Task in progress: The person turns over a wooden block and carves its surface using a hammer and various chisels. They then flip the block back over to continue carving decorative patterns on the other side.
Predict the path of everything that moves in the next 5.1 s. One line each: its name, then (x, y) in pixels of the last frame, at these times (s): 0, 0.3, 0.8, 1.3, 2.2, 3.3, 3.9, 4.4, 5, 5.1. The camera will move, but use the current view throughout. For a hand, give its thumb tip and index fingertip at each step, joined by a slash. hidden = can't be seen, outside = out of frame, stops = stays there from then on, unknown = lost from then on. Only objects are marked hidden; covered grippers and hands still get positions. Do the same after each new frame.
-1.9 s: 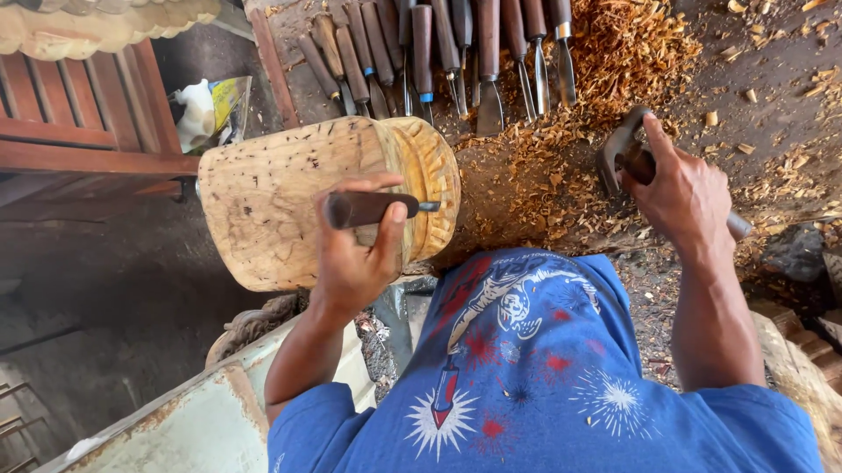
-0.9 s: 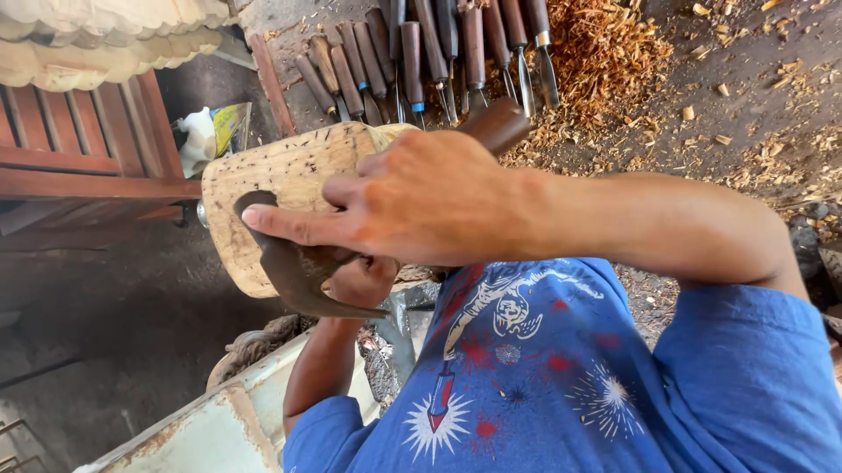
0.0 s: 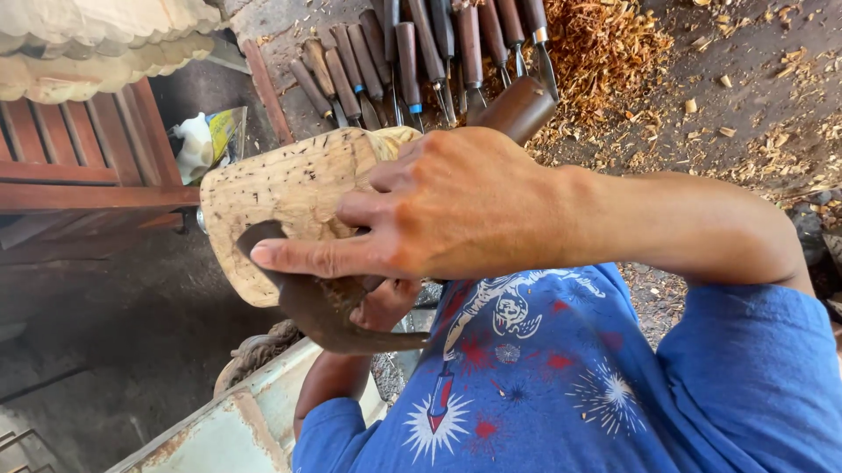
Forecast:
claw hammer with wooden handle: (326, 300) (319, 308) (332, 273) (333, 264) (286, 311) (331, 292) (336, 314) (379, 270) (395, 250) (397, 256)
narrow chisel with dark wooden handle: hidden hidden (381, 267) (381, 265) hidden (373, 279) (366, 244) hidden hidden hidden
left hand: (355, 245)/(356, 232) (354, 254)/(352, 239) (410, 242)/(404, 224) (411, 236)/(402, 218) (419, 242)/(399, 212) (349, 247)/(313, 225) (376, 267)/(333, 234) (429, 254)/(400, 216) (434, 243)/(407, 194) (433, 242)/(405, 192)
right hand: (377, 320)/(255, 259) (381, 344)/(241, 279) (368, 262)/(268, 232) (368, 227)/(270, 215) (359, 299)/(241, 257) (380, 307)/(259, 247) (395, 270)/(285, 259) (410, 244)/(318, 225) (443, 223)/(359, 201) (438, 231)/(352, 209)

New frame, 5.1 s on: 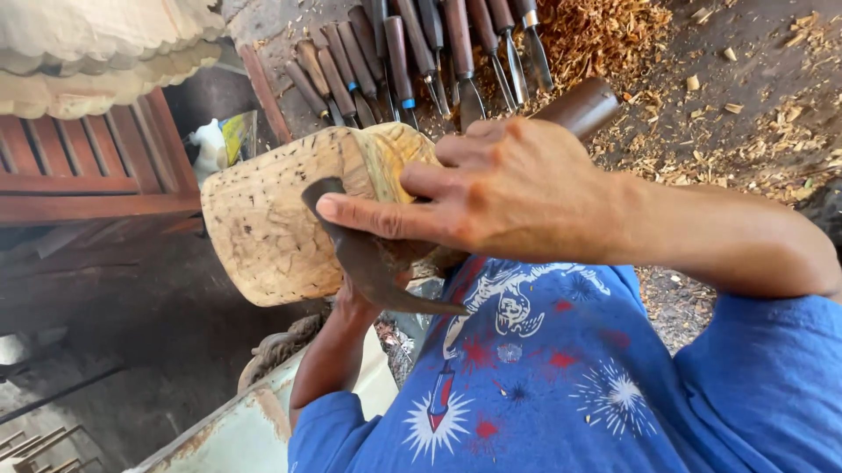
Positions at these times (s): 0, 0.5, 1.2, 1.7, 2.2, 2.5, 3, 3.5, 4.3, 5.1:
claw hammer with wooden handle: (374, 255) (363, 273) (370, 288) (349, 304) (378, 263) (354, 284) (344, 284) (390, 239) (341, 284) (310, 304)
narrow chisel with dark wooden handle: hidden hidden hidden hidden hidden (376, 226) (377, 227) (340, 266) hidden hidden
left hand: (425, 233)/(393, 184) (433, 240)/(401, 188) (425, 247)/(386, 193) (435, 255)/(397, 197) (429, 243)/(393, 183) (423, 250)/(382, 188) (436, 260)/(396, 194) (415, 255)/(361, 196) (414, 256)/(355, 192) (409, 271)/(348, 203)
right hand: (417, 225)/(321, 210) (404, 235)/(295, 233) (390, 247)/(294, 250) (405, 249)/(310, 244) (427, 228)/(323, 215) (406, 250)/(292, 238) (400, 235)/(297, 229) (434, 217)/(341, 195) (350, 259)/(245, 250) (358, 277)/(255, 247)

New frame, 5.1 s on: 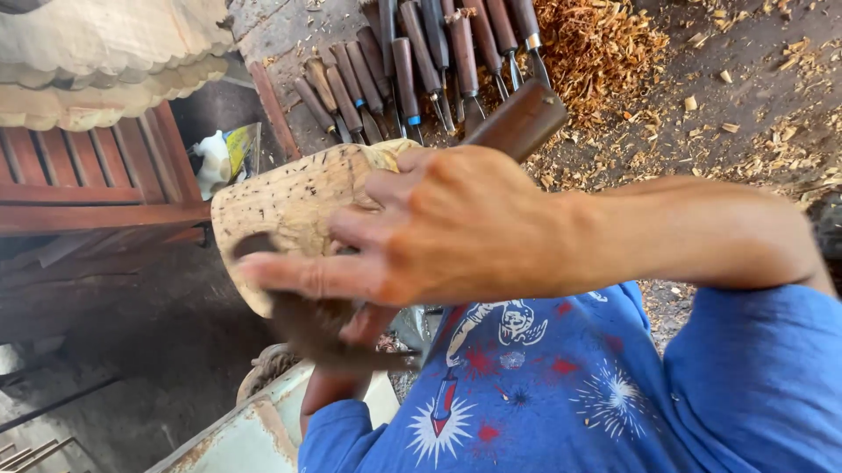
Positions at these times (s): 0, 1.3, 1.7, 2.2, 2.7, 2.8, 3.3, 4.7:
claw hammer with wooden handle: (320, 317) (364, 279) (333, 308) (378, 274) (415, 242) (406, 247) (398, 240) (412, 244)
left hand: (415, 285)/(356, 218) (426, 266)/(380, 205) (424, 268)/(382, 210) (440, 253)/(406, 201) (434, 239)/(406, 193) (439, 239)/(413, 193) (453, 237)/(438, 197) (461, 248)/(444, 208)
right hand: (366, 290)/(269, 261) (399, 261)/(303, 236) (402, 280)/(310, 239) (409, 254)/(327, 225) (457, 220)/(371, 186) (450, 225)/(362, 192) (429, 239)/(345, 192) (434, 214)/(352, 194)

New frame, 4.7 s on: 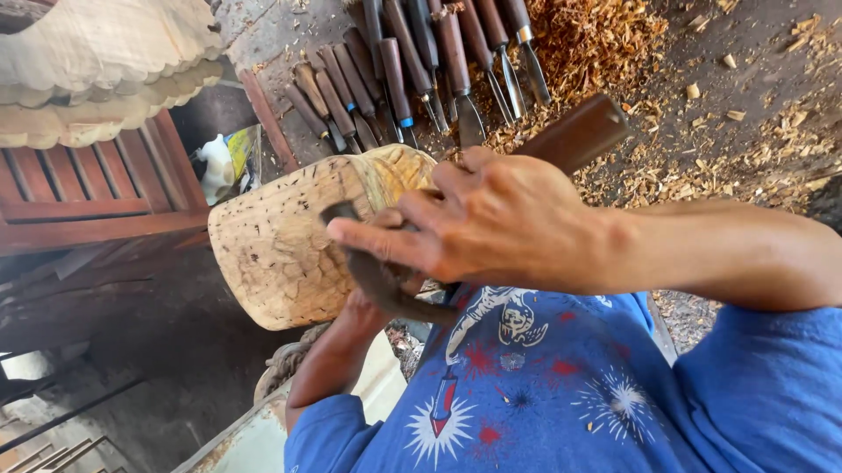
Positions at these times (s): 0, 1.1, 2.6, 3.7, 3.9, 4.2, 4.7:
claw hammer with wooden handle: (382, 272) (384, 278) (335, 317) (319, 354) (308, 368) (338, 322) (346, 300)
left hand: (449, 255)/(429, 215) (456, 290)/(430, 221) (410, 251)/(384, 225) (400, 276)/(375, 246) (408, 274)/(386, 242) (434, 248)/(416, 213) (433, 249)/(417, 214)
right hand: (406, 236)/(312, 228) (432, 237)/(341, 225) (358, 288)/(266, 273) (351, 302)/(230, 327) (343, 316)/(224, 347) (353, 280)/(258, 297) (389, 250)/(301, 243)

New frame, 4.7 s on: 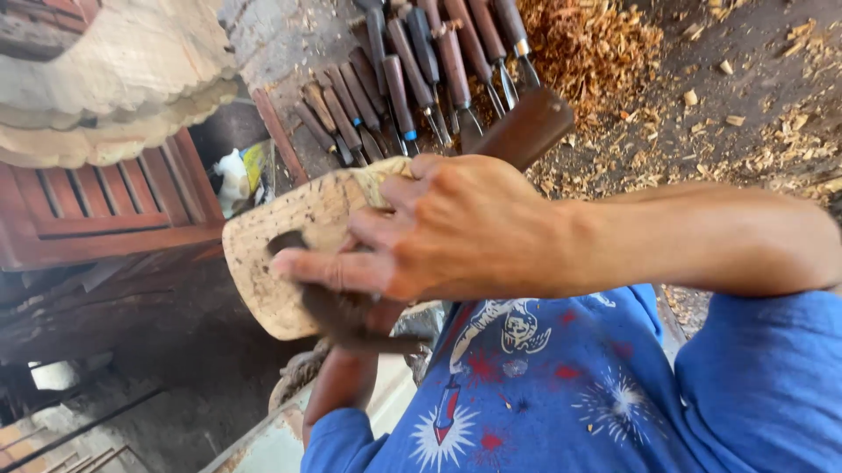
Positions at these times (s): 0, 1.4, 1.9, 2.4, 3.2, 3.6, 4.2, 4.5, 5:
claw hammer with wooden handle: (341, 306) (355, 282) (384, 273) (361, 309) (396, 261) (384, 292) (400, 266) (400, 240) (402, 264)
narrow chisel with dark wooden handle: hidden hidden (380, 232) (379, 253) (381, 236) (382, 228) (359, 251) (348, 262) (341, 256)
left hand: (429, 255)/(413, 220) (448, 256)/(416, 201) (442, 261)/(407, 205) (451, 268)/(412, 204) (439, 237)/(414, 197) (434, 254)/(415, 206) (435, 237)/(426, 202) (423, 230)/(418, 201) (426, 214)/(432, 201)
right hand: (383, 257)/(297, 252) (384, 251)/(294, 246) (405, 247)/(321, 241) (403, 256)/(305, 262) (422, 227)/(334, 228) (422, 250)/(312, 244) (438, 228)/(349, 227) (448, 216)/(349, 198) (431, 224)/(336, 223)

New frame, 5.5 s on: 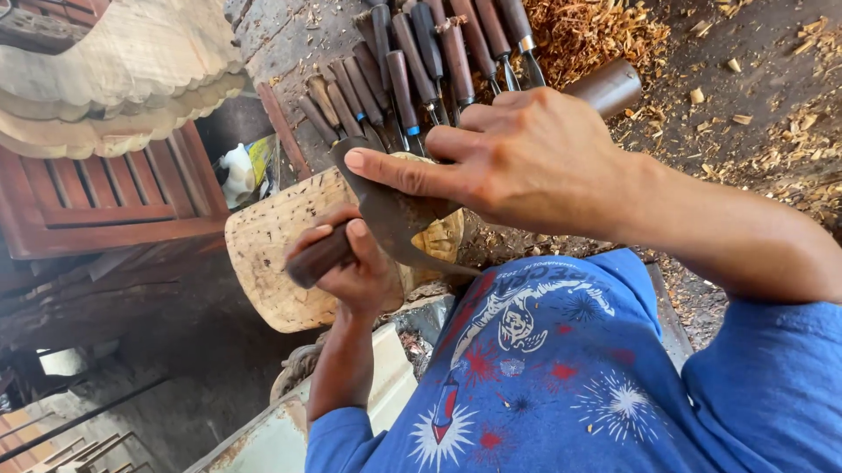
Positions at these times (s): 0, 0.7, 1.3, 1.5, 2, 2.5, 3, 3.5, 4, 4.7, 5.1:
claw hammer with wooden handle: (405, 210) (332, 289) (340, 291) (328, 301) (331, 289) (356, 260) (361, 278) (359, 264) (348, 294) (365, 272) (380, 261)
narrow chisel with dark wooden handle: (337, 247) hidden hidden hidden hidden hidden hidden (390, 215) (380, 237) (397, 220) (408, 208)
left hand: (359, 226)/(328, 227) (411, 239)/(394, 223) (416, 241)/(395, 219) (421, 243)/(398, 220) (419, 239)/(392, 212) (437, 238)/(407, 204) (433, 241)/(399, 203) (438, 251)/(404, 201) (427, 256)/(391, 206) (428, 246)/(398, 197) (425, 224)/(412, 189)
right hand: (446, 189)/(353, 164) (343, 280)/(257, 254) (352, 271)/(270, 248) (354, 268)/(265, 256) (361, 262)/(268, 240) (373, 237)/(290, 222) (375, 247)/(283, 236) (395, 227)/(302, 213) (395, 251)/(285, 246) (408, 246)/(294, 230) (418, 222)/(324, 213)

